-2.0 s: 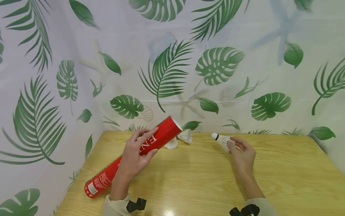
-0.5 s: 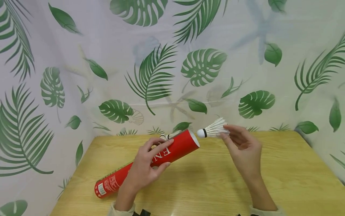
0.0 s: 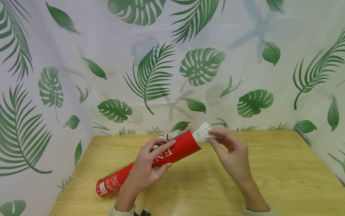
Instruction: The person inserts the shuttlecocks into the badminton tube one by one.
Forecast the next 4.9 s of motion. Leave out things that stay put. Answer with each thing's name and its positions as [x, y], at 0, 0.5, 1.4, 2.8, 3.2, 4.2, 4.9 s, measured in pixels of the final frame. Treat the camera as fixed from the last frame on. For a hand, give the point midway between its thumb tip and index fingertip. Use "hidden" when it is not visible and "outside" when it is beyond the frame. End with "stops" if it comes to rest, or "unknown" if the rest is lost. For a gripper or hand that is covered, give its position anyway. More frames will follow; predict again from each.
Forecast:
red badminton tube: [149, 163] [151, 163] [149, 163] [109, 166] [111, 166] [138, 163] [147, 164]
white feather shuttlecock: [202, 134] [198, 135] [195, 136] hidden hidden hidden hidden
white feather shuttlecock: [172, 136] [172, 136] [172, 136] [174, 137] [181, 135] [205, 130] [195, 135]
left hand: [179, 149] [180, 150] [180, 151] [141, 138] [144, 138] [170, 146] [178, 150]
right hand: [211, 135] [205, 139] [199, 142] [179, 133] [190, 131] [215, 130] [202, 138]

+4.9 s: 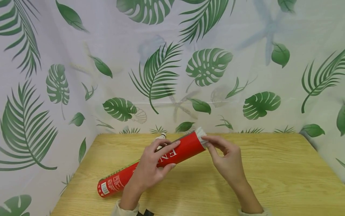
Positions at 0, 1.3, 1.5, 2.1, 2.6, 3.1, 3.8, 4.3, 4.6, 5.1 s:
red badminton tube: [151, 164] [148, 163] [143, 161] [115, 161] [114, 161] [118, 162] [140, 163] [154, 164] [156, 164] [157, 165]
white feather shuttlecock: [201, 136] [196, 136] [190, 133] hidden hidden hidden hidden hidden hidden hidden
white feather shuttlecock: [161, 138] [161, 138] [161, 138] [161, 138] [155, 142] [180, 142] [219, 136] [221, 134] [212, 137] [207, 141]
left hand: [183, 150] [180, 150] [174, 146] [145, 136] [143, 136] [149, 137] [171, 144] [185, 149] [188, 151] [190, 152]
right hand: [207, 139] [200, 142] [198, 138] [171, 138] [168, 135] [192, 138] [231, 133] [235, 133] [226, 136] [217, 141]

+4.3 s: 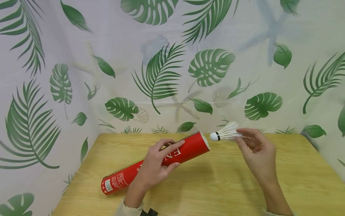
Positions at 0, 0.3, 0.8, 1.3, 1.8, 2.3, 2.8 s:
red badminton tube: [156, 163] [159, 163] [160, 164] [160, 164] [158, 165] [159, 165] [171, 172]
white feather shuttlecock: [225, 133] [217, 136] [212, 139] [210, 140] [207, 140] hidden hidden
left hand: [187, 149] [190, 150] [192, 152] [191, 152] [190, 152] [193, 153] [203, 156]
right hand: [237, 133] [228, 136] [219, 141] [215, 143] [212, 144] [214, 144] [224, 144]

